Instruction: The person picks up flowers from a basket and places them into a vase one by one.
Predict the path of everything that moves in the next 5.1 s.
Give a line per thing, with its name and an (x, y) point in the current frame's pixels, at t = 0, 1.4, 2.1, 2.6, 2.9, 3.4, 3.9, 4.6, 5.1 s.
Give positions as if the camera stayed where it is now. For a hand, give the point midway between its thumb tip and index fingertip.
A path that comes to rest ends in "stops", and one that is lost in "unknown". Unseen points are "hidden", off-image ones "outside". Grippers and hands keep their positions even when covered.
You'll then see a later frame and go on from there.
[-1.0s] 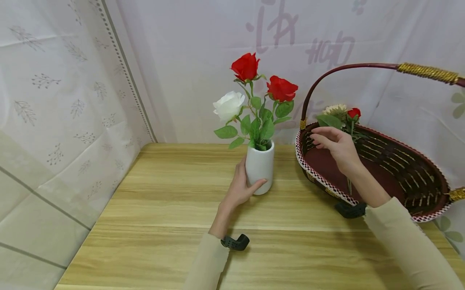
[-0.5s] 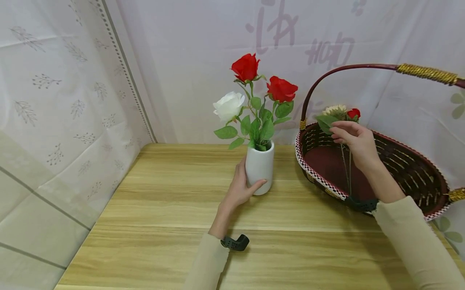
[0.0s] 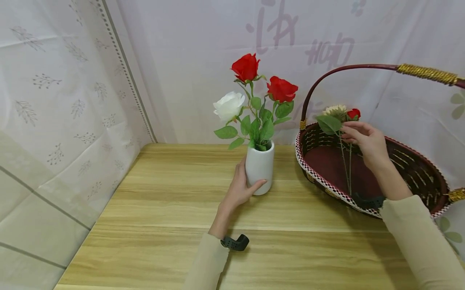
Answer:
red rose with dark leaves: (354, 118) (354, 118) (353, 130) (352, 129) (353, 129) (354, 129) (355, 127) (367, 122) (376, 115)
right hand: (340, 126) (352, 136) (350, 145) (347, 145) (347, 145) (348, 146) (349, 144) (357, 137) (364, 126)

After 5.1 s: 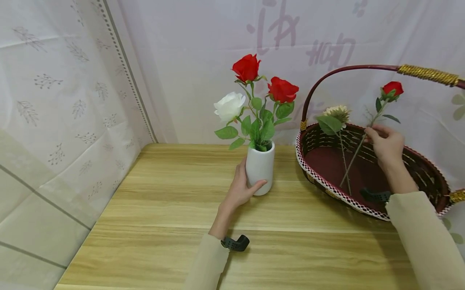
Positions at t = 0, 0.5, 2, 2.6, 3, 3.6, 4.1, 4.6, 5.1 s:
red rose with dark leaves: (377, 115) (375, 110) (348, 113) (337, 110) (332, 111) (326, 107) (327, 96) (340, 84) (350, 77)
right hand: (364, 126) (362, 120) (331, 130) (320, 132) (315, 132) (309, 129) (308, 118) (318, 101) (325, 92)

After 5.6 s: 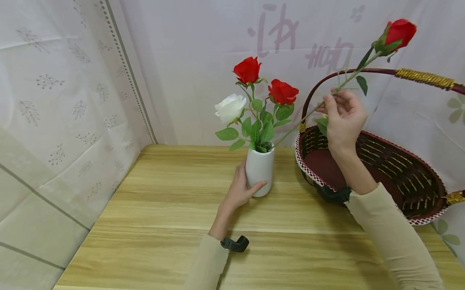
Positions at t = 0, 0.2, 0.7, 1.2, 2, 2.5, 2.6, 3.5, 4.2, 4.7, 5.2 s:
red rose with dark leaves: (353, 76) (351, 74) (335, 85) (325, 92) (310, 103) (303, 109) (302, 110) (294, 114) (295, 114) (295, 116) (293, 122)
right hand: (323, 92) (320, 93) (305, 105) (295, 114) (283, 127) (277, 133) (276, 134) (269, 140) stops

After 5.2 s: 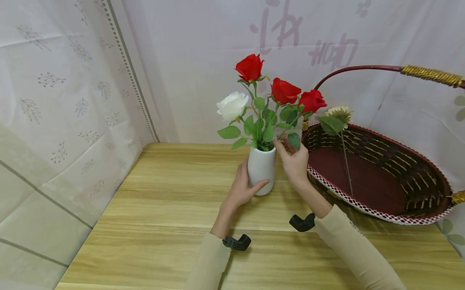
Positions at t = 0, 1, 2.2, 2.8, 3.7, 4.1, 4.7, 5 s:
right hand: (272, 139) (277, 147) (306, 138) (328, 129) (346, 127) (348, 127) (346, 132) (344, 138)

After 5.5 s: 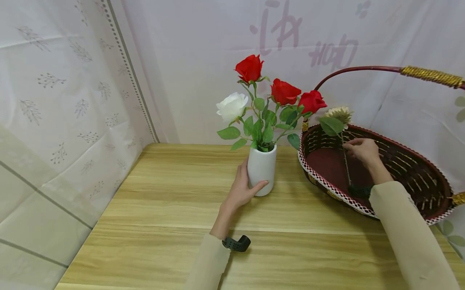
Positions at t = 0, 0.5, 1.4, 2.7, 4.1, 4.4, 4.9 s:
pale yellow sunflower: (341, 133) (343, 133) (343, 131) (361, 120) (366, 109) (359, 115) (349, 123)
right hand: (341, 144) (339, 148) (341, 145) (353, 129) (354, 118) (349, 124) (340, 134)

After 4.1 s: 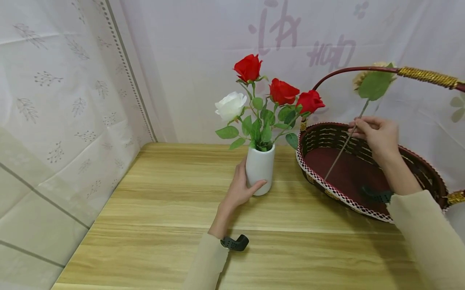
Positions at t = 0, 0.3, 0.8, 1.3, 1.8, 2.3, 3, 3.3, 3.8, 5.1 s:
pale yellow sunflower: (364, 109) (358, 114) (350, 121) (340, 128) (335, 129) (338, 128) (356, 109) (360, 103) (366, 95) (345, 98)
right hand: (351, 118) (346, 124) (338, 134) (330, 140) (326, 142) (328, 142) (341, 124) (343, 116) (346, 106) (320, 109)

